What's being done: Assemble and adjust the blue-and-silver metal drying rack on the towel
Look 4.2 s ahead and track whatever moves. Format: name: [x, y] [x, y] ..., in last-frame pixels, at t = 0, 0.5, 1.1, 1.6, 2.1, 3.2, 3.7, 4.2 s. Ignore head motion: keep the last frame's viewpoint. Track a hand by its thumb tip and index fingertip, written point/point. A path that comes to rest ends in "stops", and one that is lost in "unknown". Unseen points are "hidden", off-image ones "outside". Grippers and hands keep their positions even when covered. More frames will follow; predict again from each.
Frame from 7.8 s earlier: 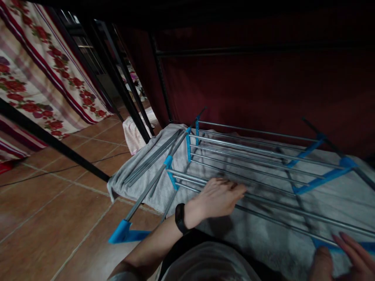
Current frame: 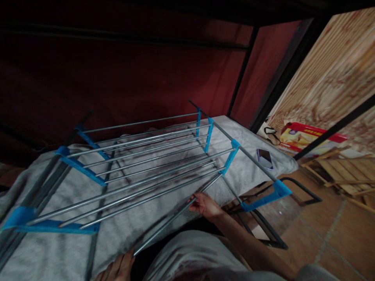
silver metal rod: [173, 217] [166, 216] [166, 204] [166, 200] [164, 199] [175, 201] stops
right hand: [195, 195]/[192, 198] [193, 189]/[192, 194] [226, 178]/[226, 171] [225, 179]/[221, 175] [224, 178]/[221, 173] [150, 221]/[142, 212] [111, 230]/[114, 230] [108, 232]/[100, 232]

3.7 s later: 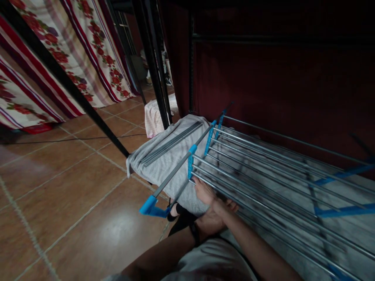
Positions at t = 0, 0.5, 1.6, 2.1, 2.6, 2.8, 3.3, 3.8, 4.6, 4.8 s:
blue-and-silver metal drying rack: [259, 176] [258, 174] [258, 175] [255, 174] [256, 176] [253, 172] [252, 171] [254, 171] [258, 177] [258, 177]
silver metal rod: [249, 218] [249, 216] [249, 216] [245, 214] [241, 210] [239, 208] [239, 209] [237, 207] [250, 215] [253, 214]
left hand: [226, 217]/[238, 217] [190, 184]/[190, 174] [189, 181]/[192, 178] [187, 185]/[190, 181] [191, 183]/[190, 181] [191, 183]/[190, 181] [192, 181]/[188, 181] [192, 182]/[188, 182] [214, 201]/[220, 195] [241, 206]/[253, 200]
right hand: [199, 184]/[197, 185] [195, 183]/[191, 178] [196, 184]/[194, 181] [215, 196]/[214, 194] [214, 196]/[214, 197] [214, 194]/[214, 194] [217, 198]/[218, 196] [244, 214]/[246, 215] [278, 245]/[273, 236] [333, 269]/[324, 261]

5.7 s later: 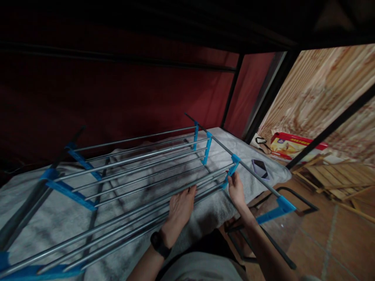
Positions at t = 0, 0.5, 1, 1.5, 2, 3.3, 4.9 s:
blue-and-silver metal drying rack: [155, 180] [154, 179] [155, 179] [155, 179] [156, 180] [154, 179] [153, 187]
left hand: [193, 193]/[196, 187] [196, 193]/[197, 188] [219, 178]/[220, 177] [218, 179]/[220, 175] [219, 179]/[222, 175] [224, 176]/[223, 176] [216, 184]/[216, 176]

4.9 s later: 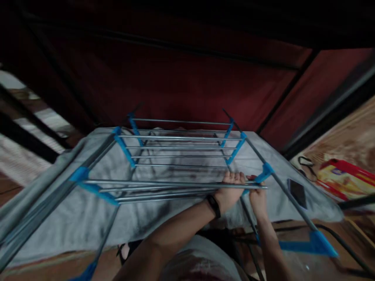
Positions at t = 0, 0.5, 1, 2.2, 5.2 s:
left hand: [241, 185]/[242, 177] [235, 187]/[235, 187] [236, 190]/[238, 182] [246, 177]/[251, 171] [120, 207]/[114, 199]
right hand: [251, 185]/[249, 179] [250, 186]/[248, 181] [250, 186]/[248, 179] [260, 176]/[258, 173] unknown

